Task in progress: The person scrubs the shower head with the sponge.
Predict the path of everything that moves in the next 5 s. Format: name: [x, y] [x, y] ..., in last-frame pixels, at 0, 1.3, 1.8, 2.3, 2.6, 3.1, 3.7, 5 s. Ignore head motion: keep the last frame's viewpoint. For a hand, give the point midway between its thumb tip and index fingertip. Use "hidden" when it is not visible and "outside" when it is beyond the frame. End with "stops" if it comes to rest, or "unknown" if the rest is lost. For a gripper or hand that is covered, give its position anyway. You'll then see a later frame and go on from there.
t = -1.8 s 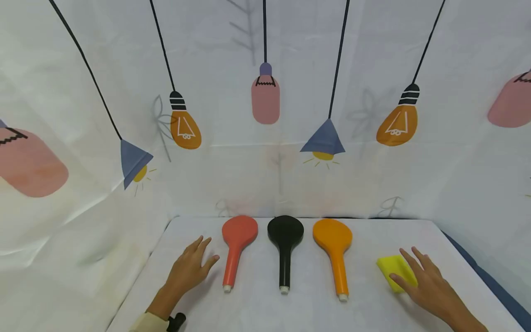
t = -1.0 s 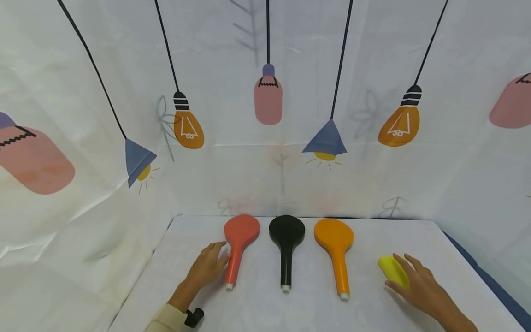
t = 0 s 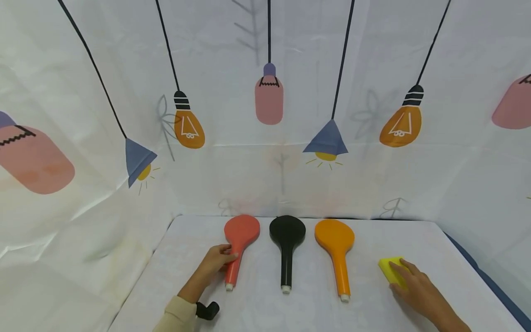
coral red shower head: [240, 242] [275, 230] [284, 237] [292, 228] [293, 245] [307, 261] [304, 235] [302, 227]
yellow sponge: [395, 273] [337, 234] [307, 237] [291, 249] [309, 233] [340, 221] [290, 255] [298, 242]
left hand: [234, 253] [273, 249] [284, 252] [287, 255] [291, 264] [299, 279] [298, 270] [293, 262]
right hand: [397, 279] [337, 240] [305, 250] [289, 264] [309, 248] [337, 232] [291, 271] [299, 258]

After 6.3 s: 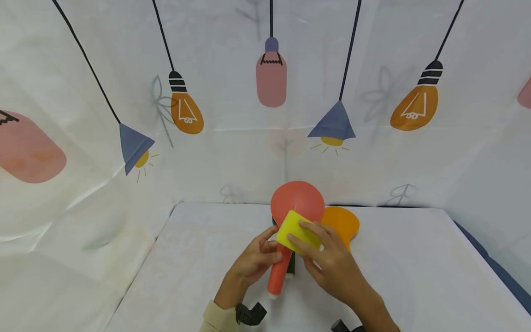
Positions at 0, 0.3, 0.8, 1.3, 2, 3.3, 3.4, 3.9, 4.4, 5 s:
coral red shower head: [290, 214] [302, 232] [308, 239] [306, 218] [317, 238] [311, 246] [308, 243] [296, 223] [291, 222] [301, 228]
yellow sponge: [300, 233] [340, 214] [336, 214] [297, 237] [345, 214] [353, 214] [353, 213] [342, 216] [316, 230] [349, 215]
left hand: [287, 242] [296, 254] [305, 257] [302, 256] [306, 257] [295, 263] [293, 257] [287, 241] [289, 245] [295, 253]
right hand: [298, 248] [337, 222] [332, 224] [299, 254] [341, 222] [358, 215] [358, 215] [343, 225] [317, 240] [354, 220]

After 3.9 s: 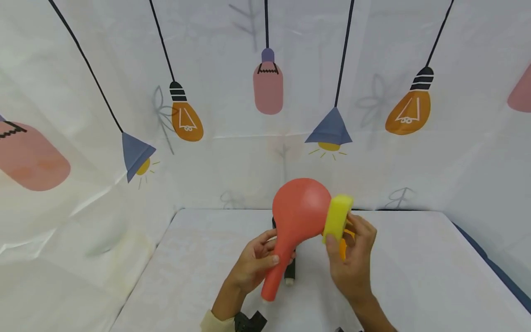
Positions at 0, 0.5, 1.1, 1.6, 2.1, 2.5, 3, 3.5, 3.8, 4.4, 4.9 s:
coral red shower head: [294, 226] [289, 225] [298, 231] [288, 222] [309, 238] [314, 246] [312, 243] [304, 239] [297, 218] [289, 225] [307, 242]
yellow sponge: [338, 219] [313, 232] [345, 217] [310, 235] [357, 216] [342, 225] [346, 221] [326, 225] [303, 237] [317, 228] [342, 218]
left hand: [285, 244] [286, 248] [293, 256] [288, 242] [297, 259] [302, 265] [297, 260] [297, 256] [292, 249] [292, 247] [307, 263]
right hand: [339, 227] [313, 243] [350, 223] [313, 240] [366, 214] [341, 233] [343, 231] [326, 240] [306, 256] [321, 247] [339, 230]

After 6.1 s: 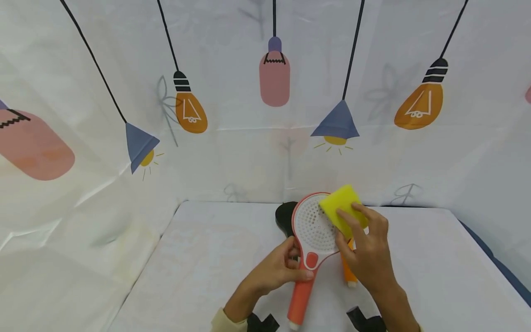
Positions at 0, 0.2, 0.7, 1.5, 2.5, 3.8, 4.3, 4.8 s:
coral red shower head: [314, 242] [312, 239] [308, 223] [326, 253] [328, 255] [292, 221] [280, 222] [291, 230]
yellow sponge: [344, 211] [331, 217] [301, 238] [345, 213] [356, 211] [305, 237] [284, 290] [297, 260]
left hand: [313, 263] [312, 260] [307, 249] [320, 275] [318, 275] [285, 231] [273, 224] [278, 226]
right hand: [342, 225] [330, 232] [303, 253] [344, 228] [354, 223] [306, 254] [289, 309] [301, 278]

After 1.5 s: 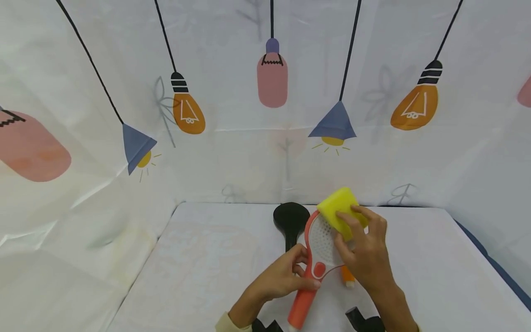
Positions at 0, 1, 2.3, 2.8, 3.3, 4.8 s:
coral red shower head: [324, 253] [326, 255] [290, 222] [279, 223] [289, 230] [278, 224]
yellow sponge: [343, 213] [354, 211] [303, 237] [282, 290] [296, 260] [293, 243]
left hand: [318, 275] [317, 275] [283, 231] [272, 224] [277, 226] [271, 225]
right hand: [342, 227] [352, 223] [305, 254] [288, 309] [300, 278] [298, 263]

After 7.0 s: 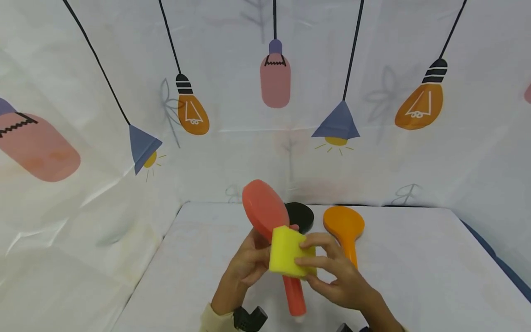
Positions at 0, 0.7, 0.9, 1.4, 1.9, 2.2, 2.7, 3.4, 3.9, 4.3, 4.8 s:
coral red shower head: [273, 223] [270, 222] [262, 219] [271, 220] [283, 229] [270, 219] [273, 220] [281, 223] [277, 222] [286, 224] [285, 224]
yellow sponge: [292, 253] [293, 256] [295, 275] [298, 252] [306, 234] [298, 265] [298, 264] [301, 250] [304, 287] [300, 257] [294, 275]
left hand: [279, 232] [270, 225] [262, 219] [273, 229] [285, 235] [268, 222] [269, 224] [278, 231] [272, 227] [283, 231] [278, 225]
right hand: [303, 276] [302, 278] [303, 295] [308, 272] [311, 250] [306, 282] [306, 281] [311, 270] [318, 303] [306, 275] [301, 294]

